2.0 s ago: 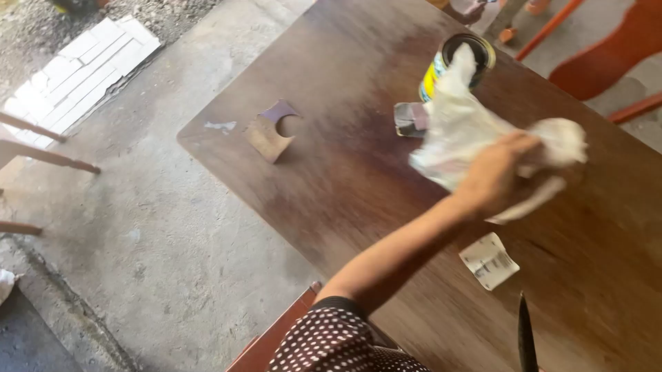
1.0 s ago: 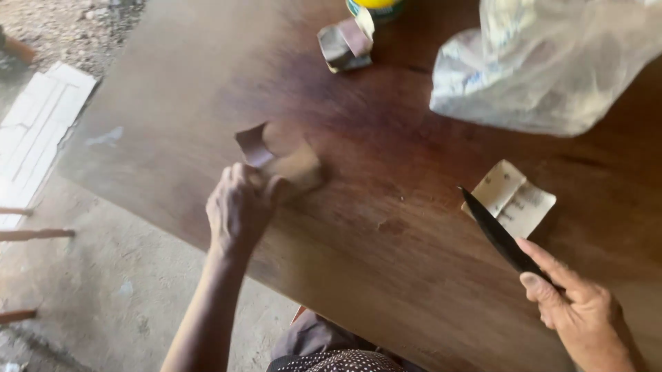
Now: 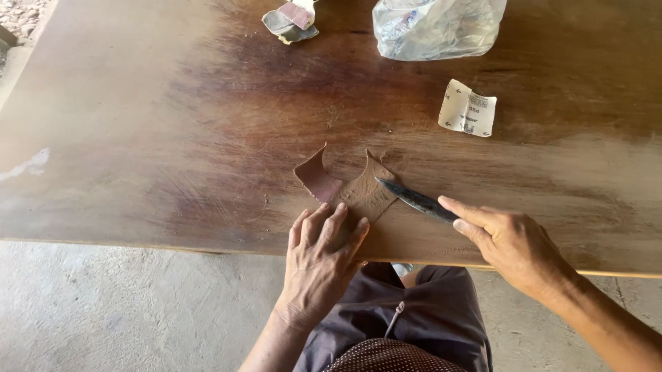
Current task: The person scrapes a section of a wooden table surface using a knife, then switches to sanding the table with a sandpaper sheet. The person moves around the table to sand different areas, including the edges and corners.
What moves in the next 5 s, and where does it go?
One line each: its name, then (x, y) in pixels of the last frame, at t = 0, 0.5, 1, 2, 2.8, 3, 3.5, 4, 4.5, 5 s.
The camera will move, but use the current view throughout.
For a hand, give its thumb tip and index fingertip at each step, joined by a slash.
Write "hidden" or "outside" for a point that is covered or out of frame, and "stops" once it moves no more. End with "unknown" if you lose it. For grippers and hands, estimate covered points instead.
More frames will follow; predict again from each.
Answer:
long black knife: (422, 203) (411, 205) (409, 198) (423, 204) (420, 220) (419, 216) (417, 214) (413, 213) (390, 205) (391, 213)
brown and purple sandpaper with curved cutout: (352, 191) (353, 190) (349, 192) (352, 195) (354, 193) (354, 193) (352, 194) (351, 193) (312, 206) (2, 254)
left hand: (365, 263)/(366, 218) (374, 260)/(375, 215) (373, 263)/(373, 217) (371, 265)/(373, 220) (372, 264)/(374, 221) (372, 265)/(374, 221) (370, 263)/(371, 221) (368, 263)/(371, 222) (282, 210)/(240, 165) outside
right hand: (454, 227)/(443, 197) (446, 228)/(435, 199) (442, 225)/(432, 195) (454, 235)/(442, 208) (458, 244)/(446, 215) (459, 242)/(447, 211) (458, 240)/(445, 209) (451, 239)/(440, 209) (424, 238)/(414, 206) (420, 244)/(415, 217)

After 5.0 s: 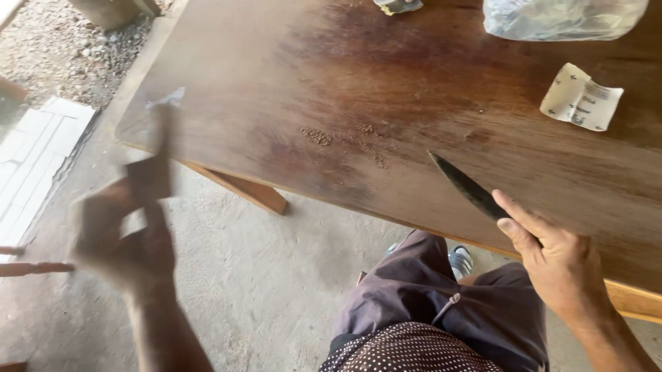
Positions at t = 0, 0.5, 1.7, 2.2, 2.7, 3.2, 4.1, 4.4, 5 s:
long black knife: (472, 191) (498, 199) (586, 319) (536, 166) (546, 198) (569, 204) (566, 205) (558, 201) (533, 214)
brown and purple sandpaper with curved cutout: (155, 165) (190, 150) (631, 211) (466, 169) (474, 171) stops
left hand: (145, 188)/(150, 194) (185, 187)/(180, 194) (131, 252)/(107, 254) (431, 253)/(438, 221) (472, 257)/(485, 205) (466, 253)/(485, 204) stops
right hand: (499, 227)/(498, 198) (513, 235)/(520, 200) (611, 246)/(628, 274) (570, 198)/(572, 212) (582, 226)/(613, 250) (609, 236)/(639, 258) (599, 234)/(627, 258) (589, 232)/(613, 254) (573, 233)/(598, 252)

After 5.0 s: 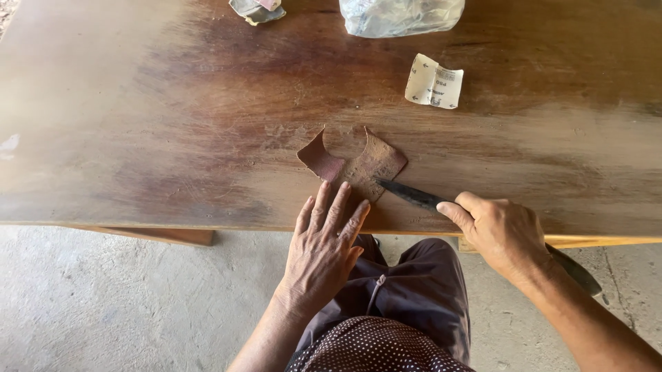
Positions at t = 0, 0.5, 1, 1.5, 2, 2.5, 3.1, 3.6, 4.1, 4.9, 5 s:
long black knife: (416, 196) (417, 186) (414, 180) (421, 188) (366, 172) (364, 184) (365, 179) (362, 175) (358, 185) (360, 168) (359, 184)
brown and purple sandpaper with curved cutout: (354, 170) (353, 171) (353, 171) (291, 176) (281, 170) stops
left hand: (361, 249)/(364, 199) (361, 251)/(364, 201) (365, 248)/(364, 198) (309, 236)/(289, 201) (345, 255)/(328, 201) (340, 263)/(323, 202) stops
right hand: (446, 207)/(469, 218) (447, 198)/(471, 214) (444, 192)/(469, 204) (446, 208)/(438, 197) (382, 183)/(404, 180) (382, 190)/(400, 187) (381, 191)/(399, 189) (378, 186)/(398, 181) (378, 189)/(391, 185) stops

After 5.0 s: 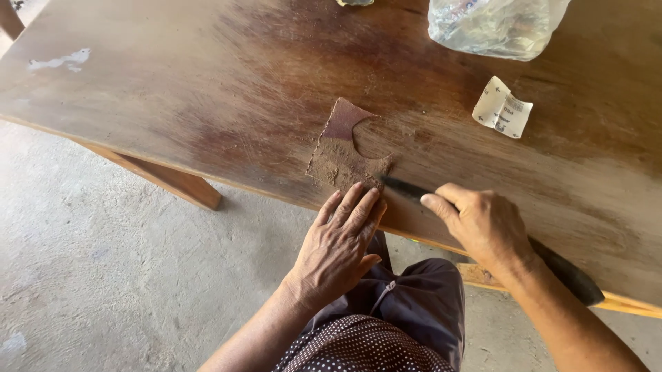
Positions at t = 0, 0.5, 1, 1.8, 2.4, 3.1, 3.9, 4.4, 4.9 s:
long black knife: (409, 190) (407, 180) (375, 178) (371, 170) (366, 178) (361, 166) (349, 174) (345, 170) (371, 163)
brown and purple sandpaper with curved cutout: (341, 155) (335, 162) (330, 167) (327, 165) stops
left hand: (377, 262)/(379, 199) (339, 247)/(333, 209) (350, 240)/(333, 193) stops
right hand: (427, 199)/(438, 202) (423, 193)/(435, 191) (393, 187)/(411, 188) (387, 185)/(402, 186) (384, 185)/(397, 190) (375, 177)/(397, 183) (368, 177)/(384, 183) (365, 178)/(385, 182) (382, 179)/(404, 187)

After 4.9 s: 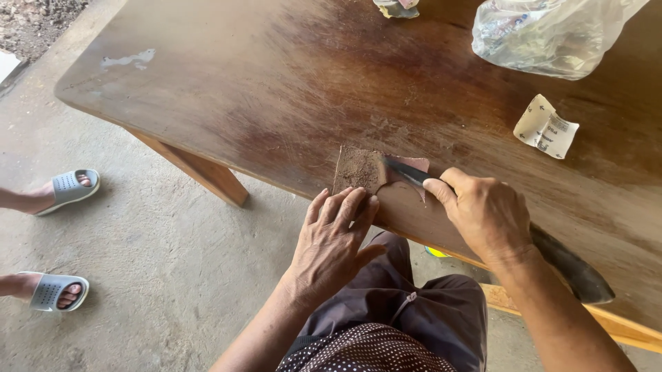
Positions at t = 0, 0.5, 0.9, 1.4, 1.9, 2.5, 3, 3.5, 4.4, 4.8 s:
long black knife: (412, 174) (414, 191) (416, 195) (414, 196) (394, 180) (408, 174) (419, 174) (280, 223) (597, 170) (469, 157)
brown and purple sandpaper with curved cutout: (369, 170) (372, 172) (371, 170) (371, 172) (372, 169) (377, 182) (375, 179) (262, 241) (481, 123) (401, 171)
left hand: (384, 252)/(374, 197) (385, 253)/(375, 196) (384, 253)/(374, 197) (384, 253)/(374, 197) (381, 257)/(377, 199) (375, 257)/(374, 209) (371, 247)/(371, 209) (343, 314)/(341, 292) (299, 141)/(254, 99) (145, 229)/(114, 217)
right hand: (423, 191)/(443, 200) (431, 206)/(454, 213) (432, 212)/(454, 221) (430, 214)/(449, 219) (411, 188)/(431, 193) (418, 190)/(437, 199) (418, 197)/(438, 188) (306, 233)/(315, 220) (537, 181)/(552, 186) (459, 185)/(473, 192)

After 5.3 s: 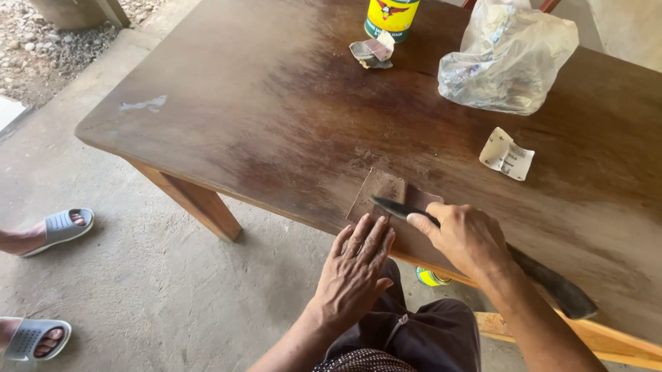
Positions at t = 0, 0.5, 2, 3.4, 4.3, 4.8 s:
long black knife: (400, 211) (400, 203) (422, 218) (407, 199) (417, 202) (512, 216)
brown and purple sandpaper with curved cutout: (386, 194) (380, 194) (382, 198) (378, 196) (374, 202) (102, 140)
left hand: (392, 286)/(388, 228) (386, 288)/(388, 230) (383, 284)/(385, 229) (382, 287)/(386, 229) (374, 277)/(381, 235) (106, 194)/(115, 200)
right hand: (413, 212)/(434, 222) (414, 210)/(435, 219) (435, 226)/(463, 233) (416, 216)/(435, 225) (424, 210)/(441, 216) (519, 232)/(521, 243)

